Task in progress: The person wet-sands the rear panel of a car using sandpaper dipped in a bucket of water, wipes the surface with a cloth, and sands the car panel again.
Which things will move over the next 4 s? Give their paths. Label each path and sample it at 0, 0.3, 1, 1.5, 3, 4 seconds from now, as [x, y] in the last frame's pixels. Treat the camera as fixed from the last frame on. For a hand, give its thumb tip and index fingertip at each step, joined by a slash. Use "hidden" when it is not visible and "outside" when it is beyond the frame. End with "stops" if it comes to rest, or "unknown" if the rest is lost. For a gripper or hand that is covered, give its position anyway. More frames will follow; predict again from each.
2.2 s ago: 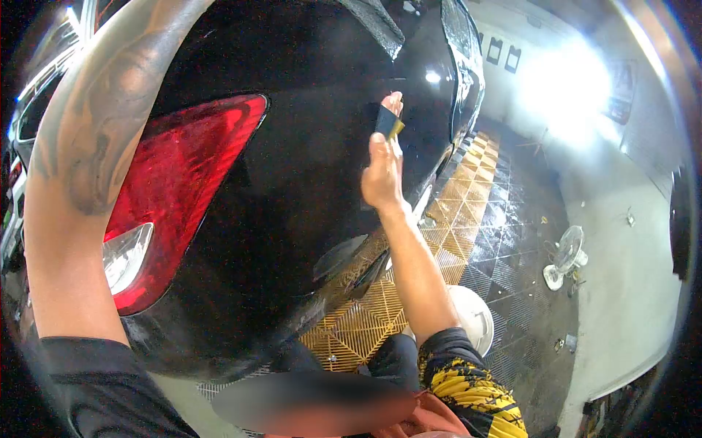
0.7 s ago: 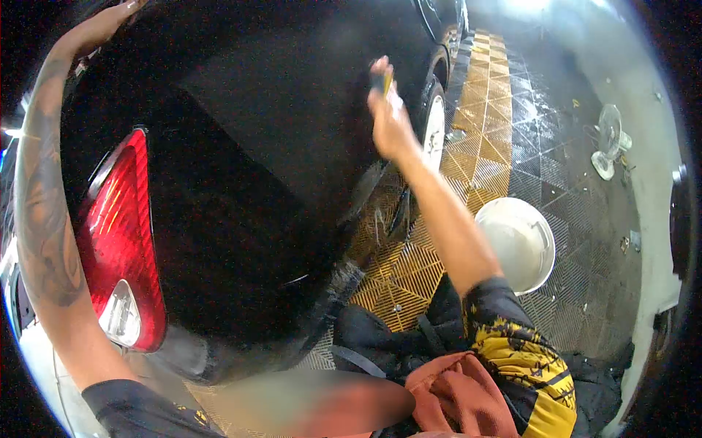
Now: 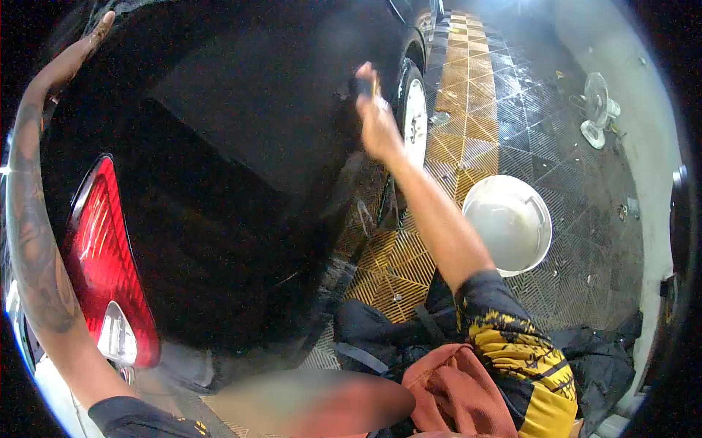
dark sandpaper wrapped around a yellow block: [362, 87] [353, 112] [369, 103] [383, 73] [381, 100] [390, 85]
right hand: [356, 111]/[360, 79] [350, 122]/[360, 85] [364, 112]/[365, 91] [372, 93]/[375, 78] [372, 109]/[382, 87] [381, 103]/[381, 89]

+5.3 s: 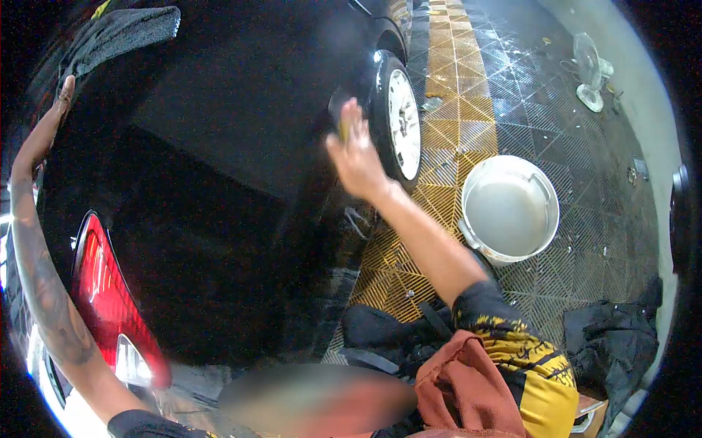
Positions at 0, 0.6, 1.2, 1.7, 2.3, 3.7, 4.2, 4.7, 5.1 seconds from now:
dark sandpaper wrapped around a yellow block: [341, 124] [317, 121] [312, 50] [279, 126] [264, 50] hidden hidden [182, 186] [166, 217]
left hand: [63, 91]/[70, 81] [65, 90]/[71, 78] [71, 90]/[76, 76] [75, 84]/[76, 85] [65, 74]/[71, 98] unknown
right hand: [336, 135]/[344, 101] [318, 121]/[318, 84] [301, 86]/[307, 53] [277, 128]/[273, 82] [264, 87]/[260, 49] unknown

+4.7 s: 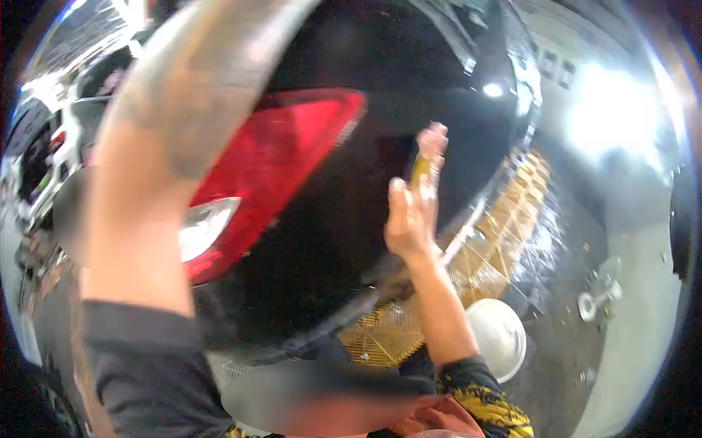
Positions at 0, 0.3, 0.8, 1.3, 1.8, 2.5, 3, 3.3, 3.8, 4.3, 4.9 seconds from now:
dark sandpaper wrapped around a yellow block: [417, 168] [413, 178] [484, 127] [468, 157] [489, 157] [488, 184] [492, 186] [497, 181] [476, 194] [492, 180] [465, 204]
left hand: [420, 5]/outside [401, 10]/[357, 3] [398, 5]/outside unknown
right hand: [407, 172]/[437, 127] [399, 185]/[419, 133] [466, 141]/[472, 128] [456, 167]/[466, 146] [476, 167]/[478, 156] [481, 189]/[480, 182] [481, 192]/[480, 184] [472, 198]/[476, 187] [473, 192]/[478, 180] [480, 188]/[478, 180] [464, 201]/[477, 182]

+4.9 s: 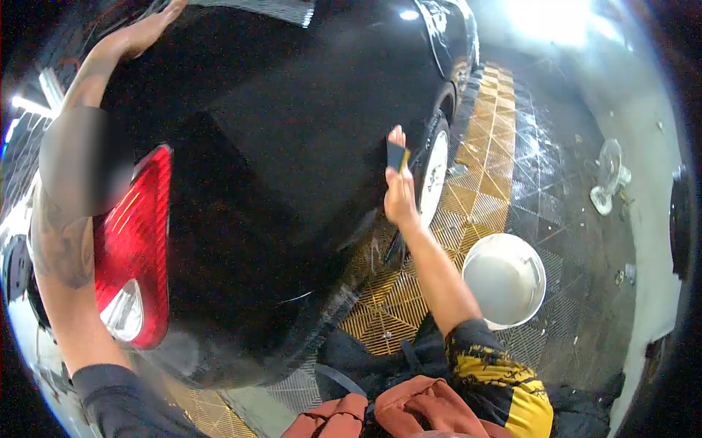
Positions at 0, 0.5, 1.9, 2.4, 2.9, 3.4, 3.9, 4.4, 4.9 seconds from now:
dark sandpaper wrapped around a yellow block: [397, 158] [414, 106] [381, 39] [317, 100] [343, 48] [343, 126] [396, 84] [394, 160] [425, 122]
right hand: [394, 156]/[401, 128] [397, 125]/[412, 103] [355, 66]/[369, 42] [317, 104]/[325, 58] [318, 81]/[335, 43] [343, 127]/[356, 81] [376, 112]/[389, 82] [391, 161]/[402, 128] [406, 144]/[418, 121]

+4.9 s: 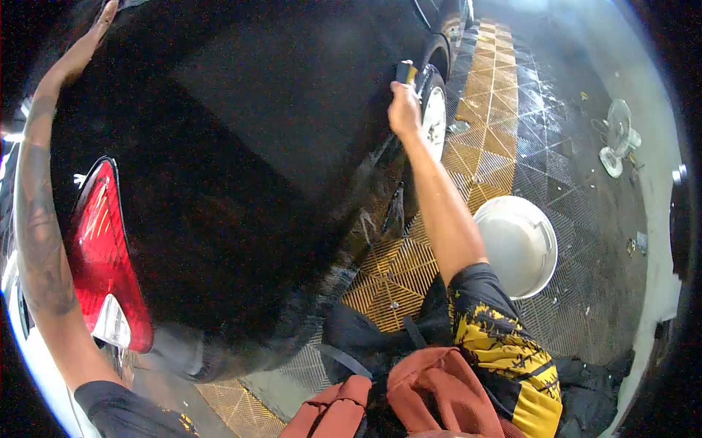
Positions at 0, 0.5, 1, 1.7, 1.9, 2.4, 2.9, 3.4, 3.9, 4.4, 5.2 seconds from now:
dark sandpaper wrapped around a yellow block: [406, 74] [384, 116] [413, 74] [422, 74] [405, 93] [415, 63] [409, 73] [423, 34] [412, 78] [420, 66] [408, 84]
left hand: [105, 18]/[113, 1] [96, 27]/[102, 11] [96, 23]/[96, 21] [75, 39]/[72, 34] [77, 41]/[73, 36] unknown
right hand: [386, 101]/[398, 74] [381, 127]/[394, 97] [395, 96]/[392, 86] [404, 93]/[403, 91] [400, 106]/[404, 94] [403, 88]/[402, 82] [402, 84]/[411, 66] [409, 52]/[412, 47] [407, 84]/[406, 77] [407, 84]/[405, 77] [392, 90]/[392, 89]

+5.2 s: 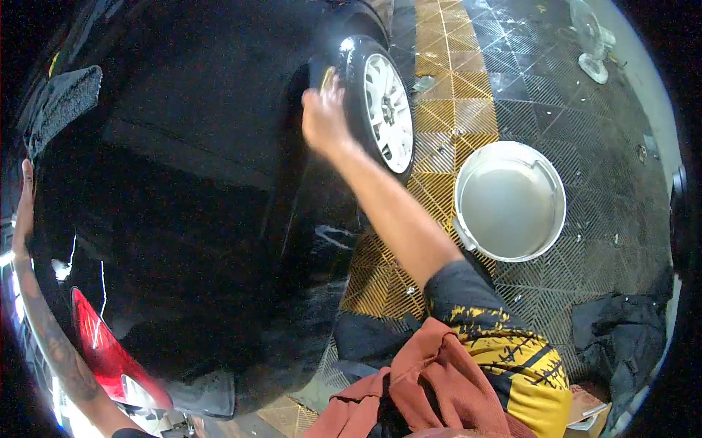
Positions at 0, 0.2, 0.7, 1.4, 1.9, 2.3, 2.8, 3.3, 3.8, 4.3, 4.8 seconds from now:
dark sandpaper wrapped around a yellow block: [321, 78] [305, 107] [311, 111] [288, 178] [286, 182] [282, 199] [285, 168] [270, 241] [314, 266] [370, 294] [317, 384]
left hand: [26, 186]/[24, 177] [25, 186]/[23, 176] [25, 199]/[22, 189] [21, 237]/[19, 223] [18, 250]/[15, 235] [17, 254]/[15, 239] [17, 260]/[14, 243] unknown
right hand: [306, 94]/[309, 90] [297, 122]/[301, 112] [292, 152]/[294, 136] [283, 204]/[291, 161] [280, 208]/[282, 170] [279, 212]/[289, 167] [278, 212]/[281, 188] [273, 269]/[263, 239] unknown

